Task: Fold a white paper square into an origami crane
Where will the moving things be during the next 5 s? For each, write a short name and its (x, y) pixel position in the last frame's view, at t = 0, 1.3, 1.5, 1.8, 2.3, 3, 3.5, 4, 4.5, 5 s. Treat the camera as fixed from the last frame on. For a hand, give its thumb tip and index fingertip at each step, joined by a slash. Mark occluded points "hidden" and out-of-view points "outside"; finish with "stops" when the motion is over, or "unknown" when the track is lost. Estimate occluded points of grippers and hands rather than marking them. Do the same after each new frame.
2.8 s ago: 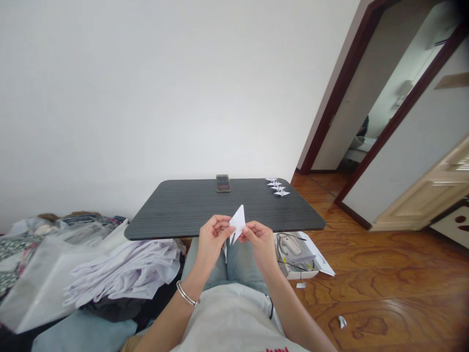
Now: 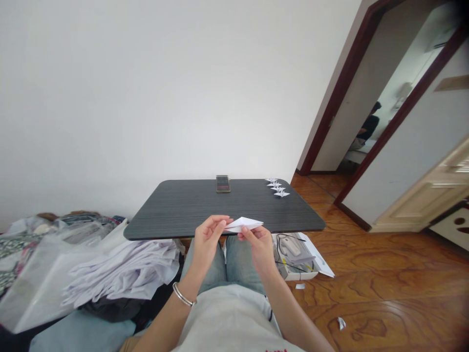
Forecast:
partly folded white origami paper: (244, 224) (246, 225) (246, 226) (241, 227) (240, 227) (234, 224) (236, 222) (238, 221) (235, 224) (232, 221)
left hand: (227, 222)/(230, 220) (232, 229)/(231, 231) (233, 229)/(233, 229) (236, 227)/(235, 230) (234, 228)/(232, 232) (232, 222)/(227, 228) (233, 223)/(228, 220) (237, 227)/(237, 217) (238, 226)/(240, 222) (234, 224)/(231, 215)
right hand: (242, 227)/(240, 228) (245, 222)/(242, 226) (245, 223)/(241, 226) (240, 227)/(241, 221) (242, 227)/(241, 231) (235, 233)/(239, 231) (241, 226)/(241, 232) (243, 224)/(245, 217) (241, 226)/(241, 228) (236, 230)/(238, 224)

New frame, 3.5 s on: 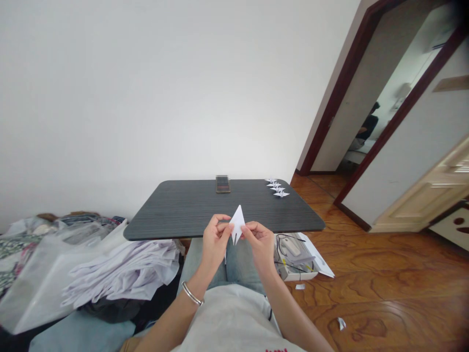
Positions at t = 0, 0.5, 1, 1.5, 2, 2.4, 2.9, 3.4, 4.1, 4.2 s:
partly folded white origami paper: (237, 222) (239, 221) (237, 224) (234, 221) (231, 220) (228, 219) (228, 219) (230, 220) (224, 222) (225, 223)
left hand: (235, 223)/(230, 220) (239, 227)/(238, 218) (239, 226)/(241, 222) (235, 224)/(233, 216) (232, 222)/(229, 219) (229, 220)/(225, 218) (231, 221)/(225, 220) (231, 222)/(226, 223) (234, 222)/(231, 221) (235, 222)/(232, 221)
right hand: (242, 227)/(242, 232) (244, 225)/(247, 218) (242, 226)/(242, 228) (238, 230)/(240, 224) (236, 232)/(237, 226) (235, 232)/(238, 232) (239, 231)/(239, 230) (242, 228)/(241, 229) (240, 230)/(241, 224) (238, 231)/(237, 228)

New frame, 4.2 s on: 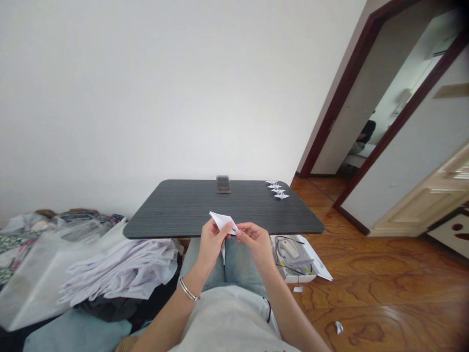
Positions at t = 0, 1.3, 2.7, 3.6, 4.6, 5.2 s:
partly folded white origami paper: (224, 223) (226, 225) (230, 227) (233, 231) (230, 229) (231, 227)
left hand: (234, 222)/(231, 222) (236, 226)/(231, 225) (238, 230)/(231, 213) (235, 226)/(228, 229) (226, 219)/(225, 210) (235, 227)/(228, 213)
right hand: (237, 231)/(235, 229) (238, 231)/(238, 232) (240, 232)/(238, 235) (239, 230)/(241, 235) (237, 229)/(239, 234) (235, 229)/(237, 238)

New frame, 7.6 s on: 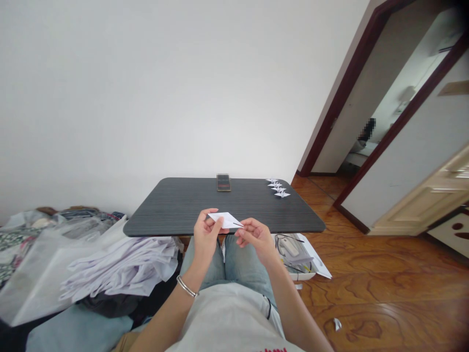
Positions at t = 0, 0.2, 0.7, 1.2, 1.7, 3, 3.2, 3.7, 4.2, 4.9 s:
left hand: (225, 217)/(217, 211) (229, 220)/(220, 218) (232, 222)/(224, 218) (232, 223)/(225, 218) (228, 221)/(223, 216) (229, 223)/(225, 217) (229, 223)/(226, 216) stops
right hand: (239, 231)/(239, 228) (241, 228)/(241, 232) (246, 224)/(245, 227) (247, 225)/(247, 230) (245, 223)/(242, 231) (246, 223)/(243, 231) (245, 224)/(243, 232) (248, 221)/(241, 229) (242, 222)/(240, 231) (233, 220)/(235, 230)

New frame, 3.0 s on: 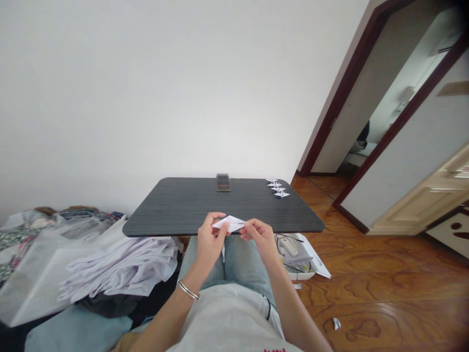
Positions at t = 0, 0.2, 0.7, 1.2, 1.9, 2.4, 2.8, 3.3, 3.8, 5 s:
partly folded white origami paper: (230, 223) (231, 223) (229, 222) (230, 222) (228, 220) (228, 210) (228, 210) (227, 201) (225, 197) (224, 193)
left hand: (229, 223)/(225, 217) (229, 223)/(225, 216) (226, 221)/(222, 214) (226, 220)/(224, 213) (229, 223)/(224, 213) (228, 211)/(228, 204) (228, 209)/(230, 204) (226, 201)/(223, 196) (225, 195)/(223, 195) (224, 192)/(222, 194)
right hand: (245, 223)/(242, 231) (244, 224)/(243, 232) (247, 221)/(241, 229) (242, 222)/(240, 231) (232, 220)/(234, 230) (229, 211)/(231, 218) (228, 206)/(230, 210) (227, 198)/(231, 198) (226, 196)/(229, 195) (225, 192)/(227, 193)

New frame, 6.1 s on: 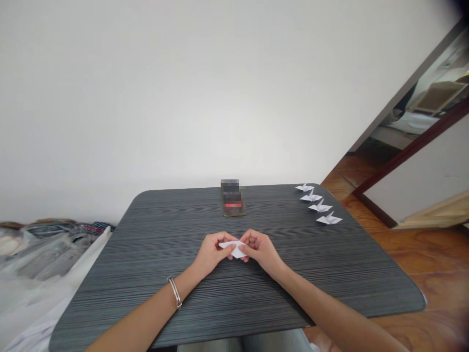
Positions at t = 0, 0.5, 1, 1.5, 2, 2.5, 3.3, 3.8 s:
left hand: (239, 247)/(238, 245) (237, 246)/(236, 244) (232, 249)/(236, 249) (238, 250)/(236, 251) (239, 248)/(236, 250) (235, 247)/(239, 248) (233, 241)/(230, 242) (233, 242)/(233, 236)
right hand: (238, 247)/(242, 245) (244, 242)/(248, 244) (249, 233)/(246, 234) (241, 244)/(241, 252) (243, 245)/(240, 252) (244, 244)/(241, 252) (244, 242)/(242, 246) (244, 243)/(241, 246)

